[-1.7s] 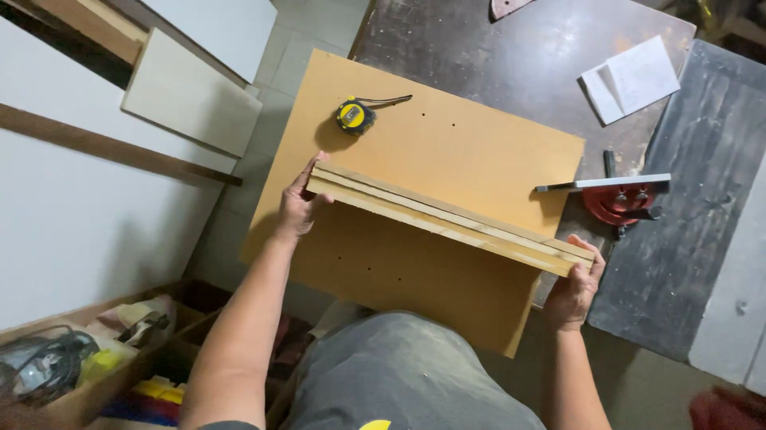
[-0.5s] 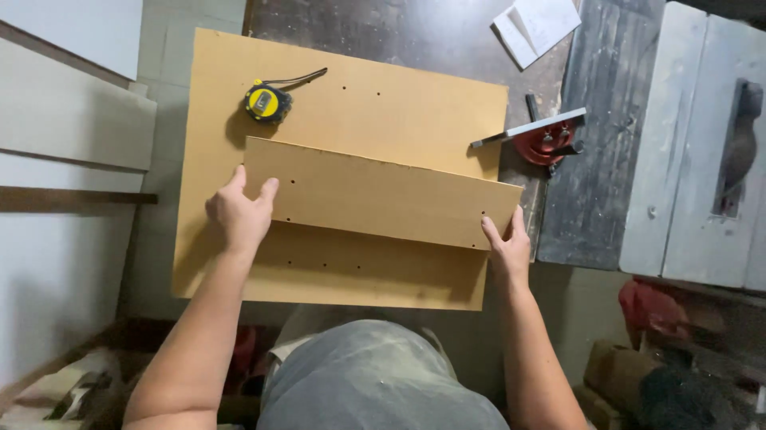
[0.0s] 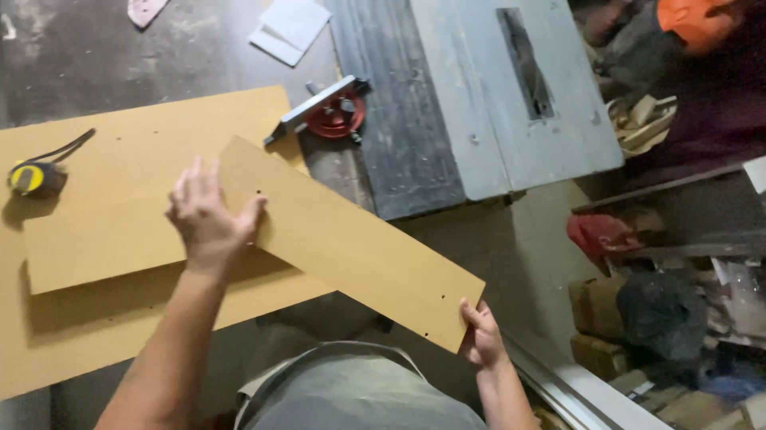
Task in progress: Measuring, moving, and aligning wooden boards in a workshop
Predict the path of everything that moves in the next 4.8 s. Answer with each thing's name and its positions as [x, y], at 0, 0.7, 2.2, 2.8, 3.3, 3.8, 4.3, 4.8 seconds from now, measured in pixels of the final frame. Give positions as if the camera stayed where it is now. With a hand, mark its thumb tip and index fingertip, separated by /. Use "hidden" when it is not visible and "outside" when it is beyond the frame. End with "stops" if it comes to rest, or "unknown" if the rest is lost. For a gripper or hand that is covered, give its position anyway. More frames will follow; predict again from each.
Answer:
narrow tan board with drilled holes: [349, 247] [505, 201] [526, 175] [528, 170] [529, 165] [527, 157] [525, 149] [523, 141]
left hand: [265, 201]/[219, 163] [520, 303]/[525, 245] [553, 258]/[558, 211] [553, 255]/[558, 206] [547, 254]/[552, 201] [543, 249]/[548, 193] [538, 240]/[544, 185] [536, 234]/[542, 177]
right hand: [463, 301]/[454, 286] [539, 282]/[539, 271] [543, 236]/[535, 239] [546, 231]/[537, 233] [549, 225]/[540, 228] [547, 218]/[538, 221] [546, 209]/[537, 213] [545, 201]/[537, 206]

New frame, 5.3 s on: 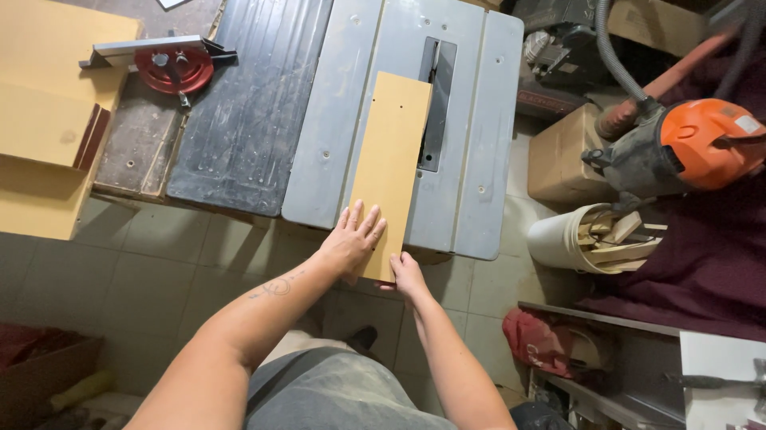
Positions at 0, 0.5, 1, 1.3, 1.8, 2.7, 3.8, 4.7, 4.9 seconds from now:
narrow tan board with drilled holes: [387, 176] [389, 169] [392, 159] [393, 152] [394, 141] [399, 126] [405, 90] [394, 127] [400, 124]
left hand: [346, 280]/[383, 222] [349, 272]/[386, 215] [353, 262]/[387, 206] [356, 258]/[389, 200] [358, 247]/[390, 190] [365, 233]/[394, 172] [370, 195]/[399, 136] [363, 232]/[390, 175] [365, 227]/[394, 171]
right hand: [390, 253]/[386, 257] [392, 246]/[387, 253] [395, 238]/[388, 249] [402, 248]/[402, 262] [472, 232]/[506, 232] stops

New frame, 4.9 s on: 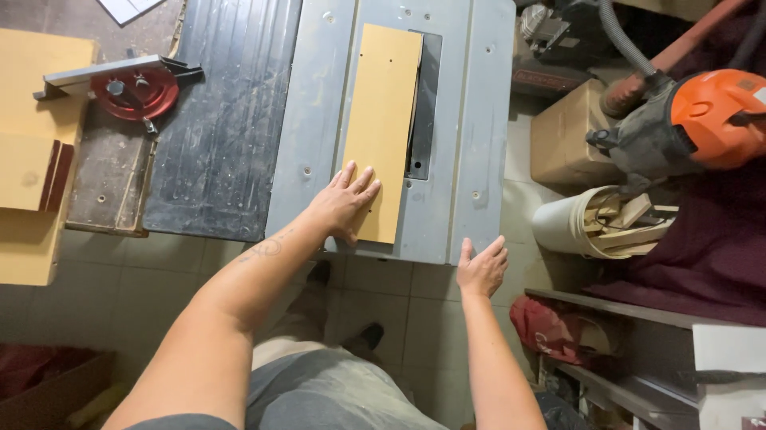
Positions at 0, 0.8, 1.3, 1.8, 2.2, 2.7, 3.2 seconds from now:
narrow tan board with drilled holes: [381, 133] [381, 118] [384, 109] [384, 102] [383, 112] [383, 107] [384, 101]
left hand: [352, 244]/[379, 182] [355, 230]/[381, 169] [356, 220]/[382, 158] [356, 214]/[383, 152] [354, 225]/[382, 165] [355, 218]/[382, 158] [356, 209]/[383, 149]

